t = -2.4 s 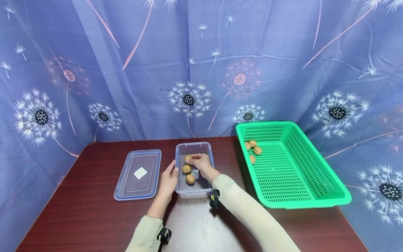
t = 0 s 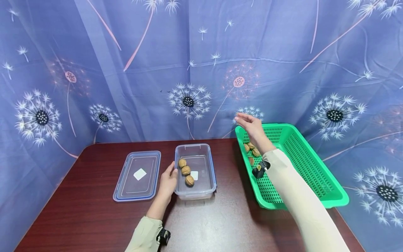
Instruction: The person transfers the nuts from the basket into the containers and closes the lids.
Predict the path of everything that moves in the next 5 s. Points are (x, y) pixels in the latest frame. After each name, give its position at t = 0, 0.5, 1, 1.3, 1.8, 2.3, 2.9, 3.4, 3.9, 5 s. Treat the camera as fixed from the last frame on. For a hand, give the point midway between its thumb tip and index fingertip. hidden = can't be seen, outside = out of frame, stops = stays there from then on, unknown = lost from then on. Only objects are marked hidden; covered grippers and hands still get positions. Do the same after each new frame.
walnut: (251, 146) (251, 146) (251, 146) (251, 146) (251, 145) (252, 145) (251, 145) (252, 143) (252, 136) (246, 121)
right hand: (239, 116) (257, 126) (261, 136) (260, 140) (257, 143) (255, 144) (255, 144) (256, 141) (256, 134) (250, 119)

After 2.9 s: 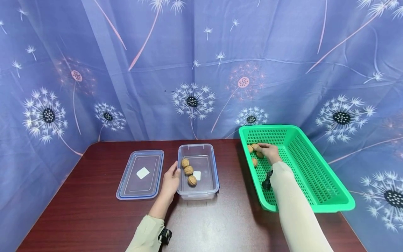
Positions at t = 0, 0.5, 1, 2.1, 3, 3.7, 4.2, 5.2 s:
walnut: (255, 146) (256, 144) (256, 137) (250, 121) (232, 113) (215, 122) (204, 135) (191, 170)
right hand: (259, 145) (260, 142) (260, 135) (255, 120) (236, 112) (219, 122) (208, 134) (195, 169)

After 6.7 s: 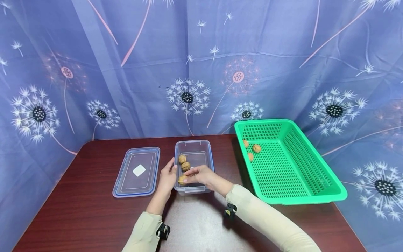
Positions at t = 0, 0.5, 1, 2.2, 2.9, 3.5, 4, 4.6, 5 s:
right hand: (185, 178) (186, 175) (190, 154) (238, 112) (259, 120) (261, 132) (260, 143) stops

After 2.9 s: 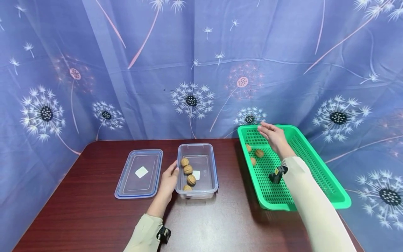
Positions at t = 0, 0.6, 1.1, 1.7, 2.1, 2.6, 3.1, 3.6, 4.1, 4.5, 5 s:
walnut: (259, 153) (259, 153) (259, 153) (259, 153) (259, 151) (257, 141) (255, 133) (252, 124) (246, 117) (237, 116) (225, 120)
right hand: (262, 124) (264, 137) (263, 147) (262, 151) (262, 149) (261, 140) (258, 131) (256, 122) (249, 116) (241, 115) (229, 119)

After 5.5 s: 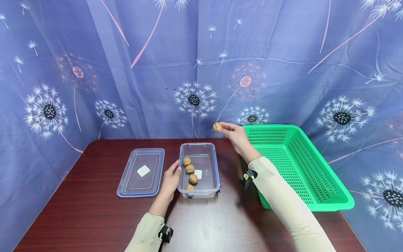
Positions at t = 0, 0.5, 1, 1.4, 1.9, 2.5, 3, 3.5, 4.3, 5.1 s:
walnut: (217, 127) (205, 134) (200, 144) (195, 150) (192, 154) (192, 154) (191, 155) stops
right hand: (221, 126) (208, 134) (202, 143) (198, 149) (194, 153) (194, 153) (195, 152) (196, 143) (214, 118) (249, 113)

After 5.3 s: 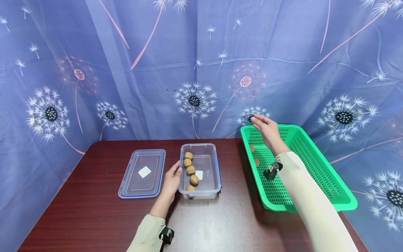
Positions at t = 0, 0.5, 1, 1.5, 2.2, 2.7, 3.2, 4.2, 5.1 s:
walnut: (252, 148) (252, 148) (252, 148) (252, 148) (252, 149) (253, 148) (256, 142) (254, 129) (239, 119)
right hand: (256, 116) (260, 127) (260, 134) (255, 143) (254, 149) (255, 146) (259, 141) (257, 127) (242, 118)

